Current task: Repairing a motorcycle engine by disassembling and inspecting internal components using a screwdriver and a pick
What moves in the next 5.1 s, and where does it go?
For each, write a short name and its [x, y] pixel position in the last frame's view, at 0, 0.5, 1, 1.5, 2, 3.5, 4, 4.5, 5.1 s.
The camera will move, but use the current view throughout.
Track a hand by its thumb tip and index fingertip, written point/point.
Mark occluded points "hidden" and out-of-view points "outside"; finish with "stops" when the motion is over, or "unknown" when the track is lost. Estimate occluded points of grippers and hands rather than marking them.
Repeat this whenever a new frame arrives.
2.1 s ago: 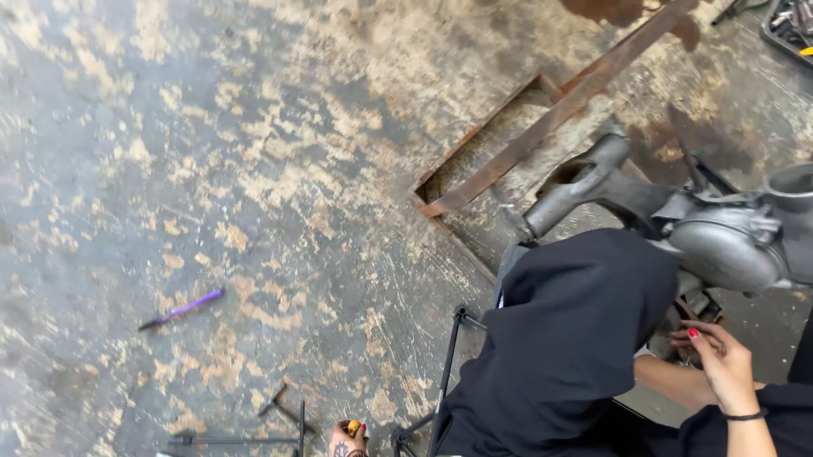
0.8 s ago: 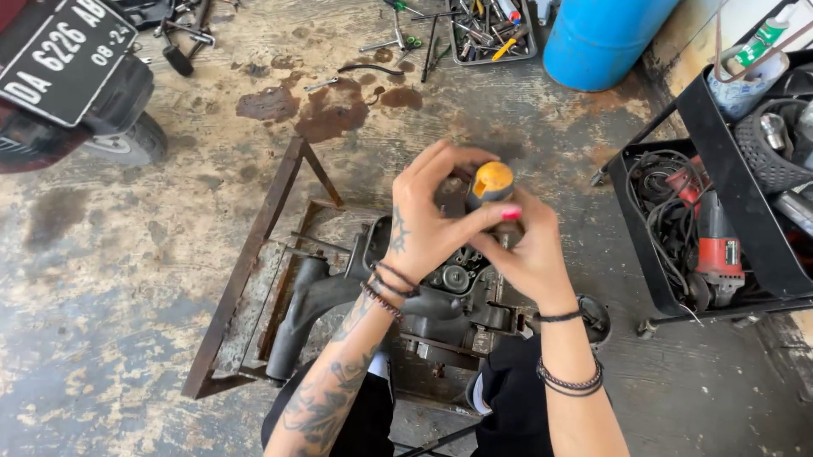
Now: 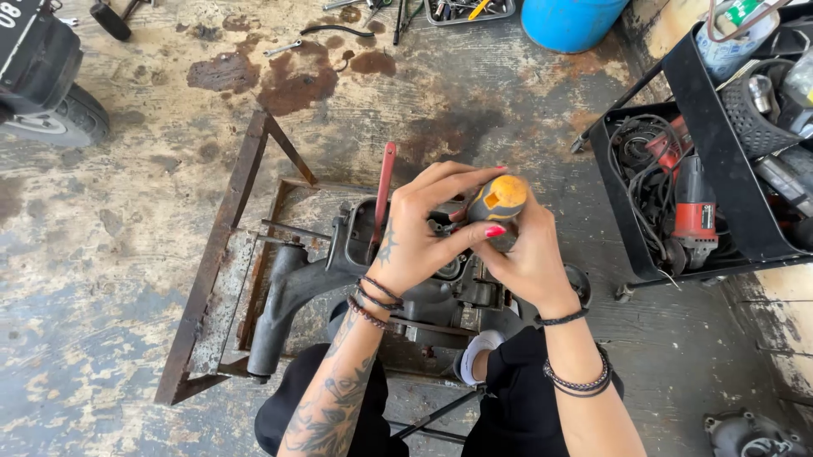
orange and grey screwdriver: [497, 201] [491, 201] [466, 198] [455, 194] [449, 196] [415, 185] [409, 182] [414, 183] [439, 212]
left hand: [503, 227]/[498, 169] [491, 230]/[487, 174] [474, 220]/[460, 178] [466, 212]/[446, 165] [465, 217]/[441, 176] [433, 209]/[413, 162] [426, 207]/[407, 163] [432, 212]/[413, 166] [456, 243]/[435, 186]
right hand: [469, 224]/[489, 202] [464, 219]/[483, 200] [617, 180]/[620, 160] [561, 320]/[563, 310] [557, 318]/[555, 310] unknown

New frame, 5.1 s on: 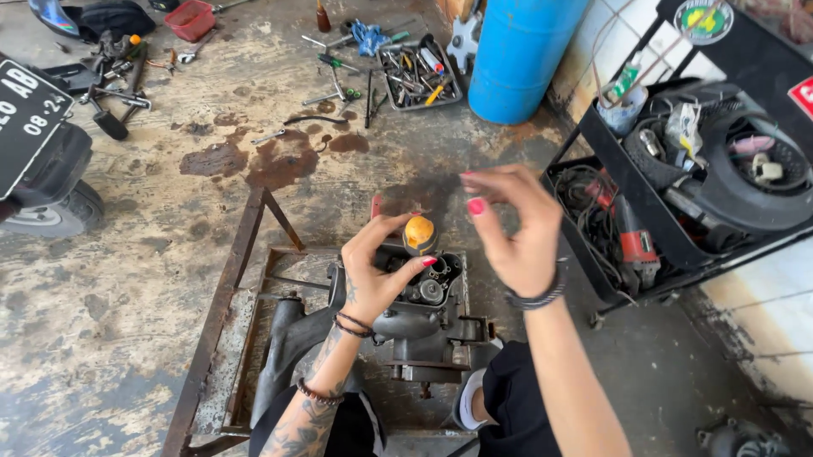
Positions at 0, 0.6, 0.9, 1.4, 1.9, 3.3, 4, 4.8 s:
orange and grey screwdriver: [419, 235] [462, 235] [463, 234] [464, 235] [465, 237] [468, 236] [470, 235] [464, 254]
left hand: [435, 257]/[415, 216] [468, 256]/[459, 213] [463, 254]/[458, 209] [463, 257]/[458, 208] [468, 261]/[464, 214] [464, 260]/[465, 219] [461, 259]/[466, 220] [455, 269]/[447, 258]
right hand: [483, 201]/[469, 183] [483, 240]/[478, 206] [456, 241]/[472, 207] [454, 240]/[473, 213] [455, 244]/[476, 217] [459, 240]/[483, 221] [470, 237]/[478, 213] [470, 221]/[461, 244]

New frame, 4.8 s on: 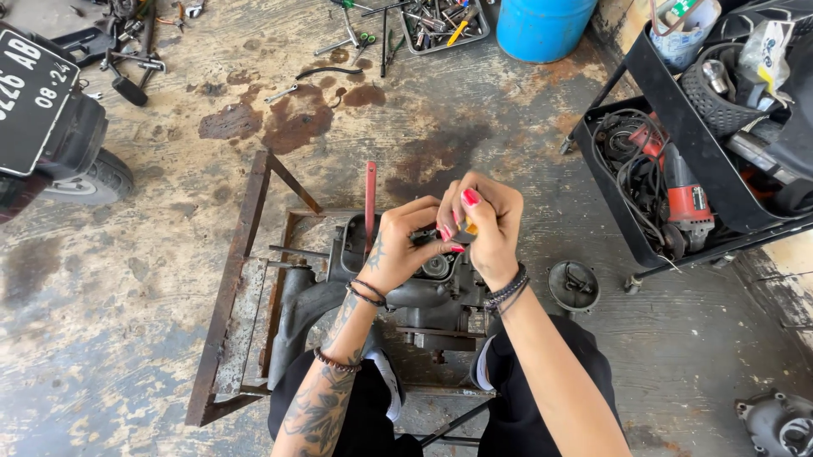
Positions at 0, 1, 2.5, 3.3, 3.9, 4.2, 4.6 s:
left hand: [456, 243]/[447, 231] [451, 233]/[460, 216] [452, 241]/[459, 232] stops
right hand: [463, 194]/[457, 219] [505, 182]/[474, 204] [475, 178]/[466, 215] [483, 186]/[468, 217] [463, 186]/[458, 218] [465, 188]/[467, 217] [450, 205]/[459, 231]

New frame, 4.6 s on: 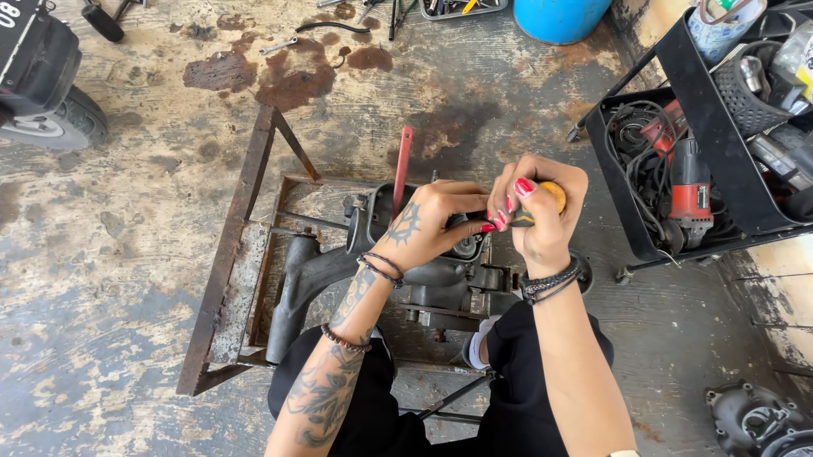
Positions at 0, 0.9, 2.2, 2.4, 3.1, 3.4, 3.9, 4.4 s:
orange and grey screwdriver: [518, 216] [523, 204] [521, 202] [527, 205] [526, 204] [534, 200] [522, 196] [531, 207]
right hand: [514, 182]/[514, 211] [542, 162]/[530, 182] [527, 166]/[518, 192] [532, 167]/[520, 193] [534, 172]/[523, 195] [535, 182]/[530, 194] [514, 191]/[503, 190] [531, 202]/[516, 197]

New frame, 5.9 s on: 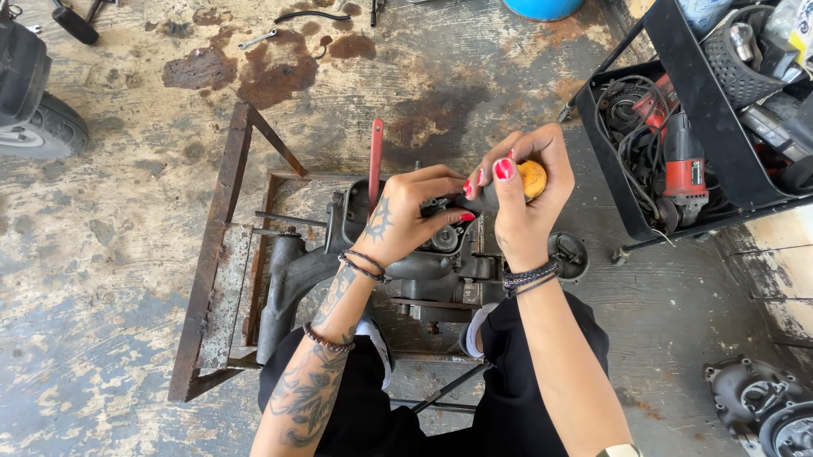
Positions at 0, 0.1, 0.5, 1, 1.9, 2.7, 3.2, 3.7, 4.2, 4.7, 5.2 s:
orange and grey screwdriver: [489, 196] [488, 195] [494, 185] [503, 182] [482, 165] [487, 184] [489, 182] [489, 176] stops
right hand: [504, 156]/[510, 166] [502, 154]/[508, 166] [487, 156]/[499, 150] [476, 158]/[521, 157] [483, 168]/[504, 108] [480, 181]/[492, 154] [491, 174]/[509, 150] [494, 168]/[507, 142] [488, 170]/[503, 144] [494, 168]/[499, 144] [501, 166]/[510, 141]

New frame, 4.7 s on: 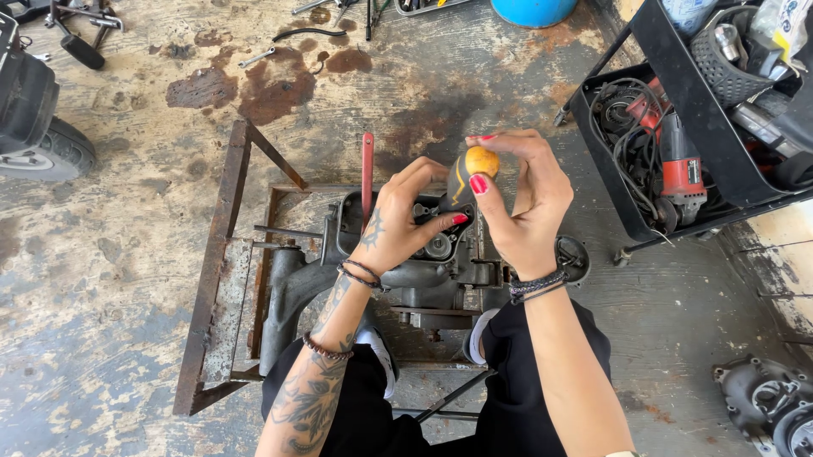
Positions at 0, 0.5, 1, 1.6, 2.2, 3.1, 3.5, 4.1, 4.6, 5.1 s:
right hand: [474, 174]/[478, 151] [481, 172]/[489, 148] [472, 176]/[488, 149] [474, 181]/[482, 150] [475, 177]/[490, 148] [475, 184]/[493, 152] [486, 178]/[484, 156] [469, 181]/[490, 154] [484, 184]/[490, 162] [490, 176]/[497, 152]

